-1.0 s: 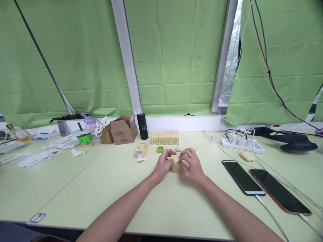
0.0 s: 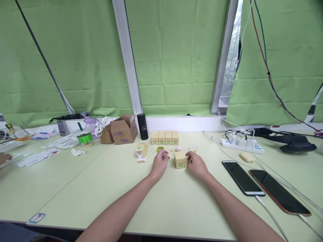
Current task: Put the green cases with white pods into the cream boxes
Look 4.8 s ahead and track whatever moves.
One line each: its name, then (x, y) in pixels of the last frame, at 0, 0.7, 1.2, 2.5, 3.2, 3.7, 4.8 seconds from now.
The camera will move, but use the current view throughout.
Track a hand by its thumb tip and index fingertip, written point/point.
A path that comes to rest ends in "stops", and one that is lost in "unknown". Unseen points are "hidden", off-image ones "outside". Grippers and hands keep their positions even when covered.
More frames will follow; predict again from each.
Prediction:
cream box with green label: (180, 160) (181, 145) (184, 139) (181, 136) stops
green case: (160, 149) (160, 149) (160, 149) (160, 149) (160, 149) (161, 149) (177, 158)
left hand: (167, 157)/(168, 155) (168, 162)/(170, 159) (169, 162)/(171, 160) (169, 162)/(172, 160) (159, 153)/(159, 147) (159, 153)/(160, 146) (171, 164)/(173, 155)
right hand: (192, 163)/(186, 157) (185, 149)/(185, 139) (187, 140)/(188, 136) (187, 138)/(185, 137) (181, 167)/(178, 167) (181, 168)/(178, 165) (181, 165)/(180, 156)

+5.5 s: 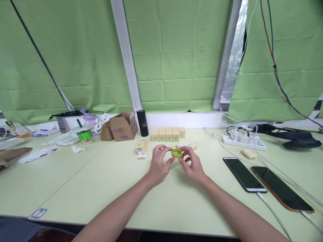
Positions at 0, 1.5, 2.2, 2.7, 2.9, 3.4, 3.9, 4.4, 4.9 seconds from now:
green case: (177, 153) (176, 153) (172, 154) (166, 149) (167, 149) (168, 149) (171, 152) (172, 153) (174, 154)
left hand: (172, 157)/(172, 151) (170, 155)/(171, 157) (171, 158)/(173, 149) (167, 154)/(163, 145) (167, 154)/(164, 145) (169, 155)/(165, 145) (171, 157)/(169, 148) (172, 158)/(170, 148) (174, 160)/(173, 150)
right hand: (180, 159)/(180, 150) (178, 157)/(178, 149) (179, 153)/(176, 149) (177, 153)/(171, 151) (177, 152)/(172, 151) (179, 163)/(173, 164) (183, 150)/(182, 153) (184, 149)/(183, 150) (180, 155)/(180, 154)

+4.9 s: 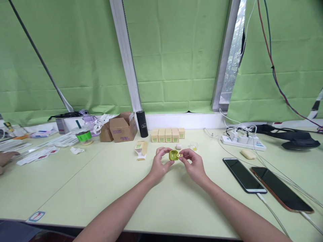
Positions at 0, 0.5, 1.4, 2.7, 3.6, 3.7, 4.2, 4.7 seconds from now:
small yellowish loop: (179, 155) hidden hidden hidden hidden hidden (172, 157) (172, 156)
left hand: (173, 161)/(172, 151) (175, 163)/(175, 153) (176, 165)/(176, 154) (170, 156)/(171, 153) (172, 156)/(172, 158) stops

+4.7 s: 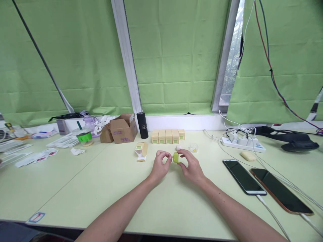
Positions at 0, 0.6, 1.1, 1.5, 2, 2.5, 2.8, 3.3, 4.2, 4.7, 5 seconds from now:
green case: (176, 157) (176, 156) (178, 155) (176, 157) (176, 156) (176, 156) (176, 155) (177, 153) (176, 158) (169, 152) (170, 151)
small yellowish loop: (172, 157) (172, 157) hidden hidden hidden hidden hidden hidden hidden hidden (164, 153)
left hand: (171, 157)/(171, 159) (169, 156)/(170, 159) (167, 156)/(167, 152) (174, 162)/(175, 152) (173, 161)/(174, 152) (173, 161)/(174, 152) (174, 160)/(173, 152) (173, 161)/(172, 149) (171, 161)/(176, 153) (170, 156)/(168, 147) (170, 156)/(168, 147)
right hand: (181, 161)/(176, 153) (181, 161)/(177, 152) (182, 161)/(177, 150) (181, 161)/(175, 157) (181, 161)/(173, 156) (182, 161)/(173, 157) (183, 161)/(173, 158) (181, 158)/(178, 155) (181, 154)/(181, 158) (181, 150)/(179, 147) (181, 149)/(179, 148)

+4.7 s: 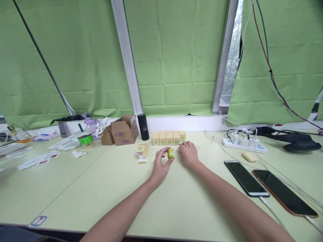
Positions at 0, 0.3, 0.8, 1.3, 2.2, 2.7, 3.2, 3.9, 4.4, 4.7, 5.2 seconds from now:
green case: (171, 154) (171, 153) (171, 153) (171, 154) (172, 155) (174, 157) (176, 159) (176, 156) (174, 153) (175, 155) (174, 157)
small yellowish loop: hidden (166, 155) hidden hidden (167, 155) (169, 157) (171, 160) hidden hidden hidden hidden
white pod: (179, 149) (181, 148) (184, 147) (184, 151) (181, 154) (179, 157) (180, 157) (180, 157) (177, 156) (177, 158) (177, 159)
left hand: (171, 158)/(170, 148) (172, 157)/(170, 149) (172, 157)/(169, 149) (172, 158)/(169, 149) (172, 161)/(171, 151) (174, 163)/(174, 153) (176, 164)/(174, 155) (175, 160)/(175, 149) (175, 159)/(174, 149) (177, 158)/(176, 152) (177, 157)/(178, 153)
right hand: (182, 151)/(180, 149) (183, 150)/(180, 149) (187, 145)/(183, 149) (185, 153)/(185, 150) (181, 155)/(181, 152) (178, 156)/(176, 156) (178, 155)/(176, 157) (179, 155)/(177, 154) (178, 156)/(177, 158) (178, 161)/(177, 151) (178, 162)/(173, 155)

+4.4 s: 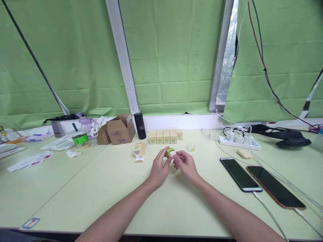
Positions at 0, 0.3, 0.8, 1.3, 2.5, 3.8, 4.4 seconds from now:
right hand: (174, 155)/(174, 156) (174, 160)/(173, 150) (174, 160)/(169, 154) (174, 159)/(168, 152) (175, 159)/(169, 154) (178, 151)/(177, 150) (188, 148)/(187, 144)

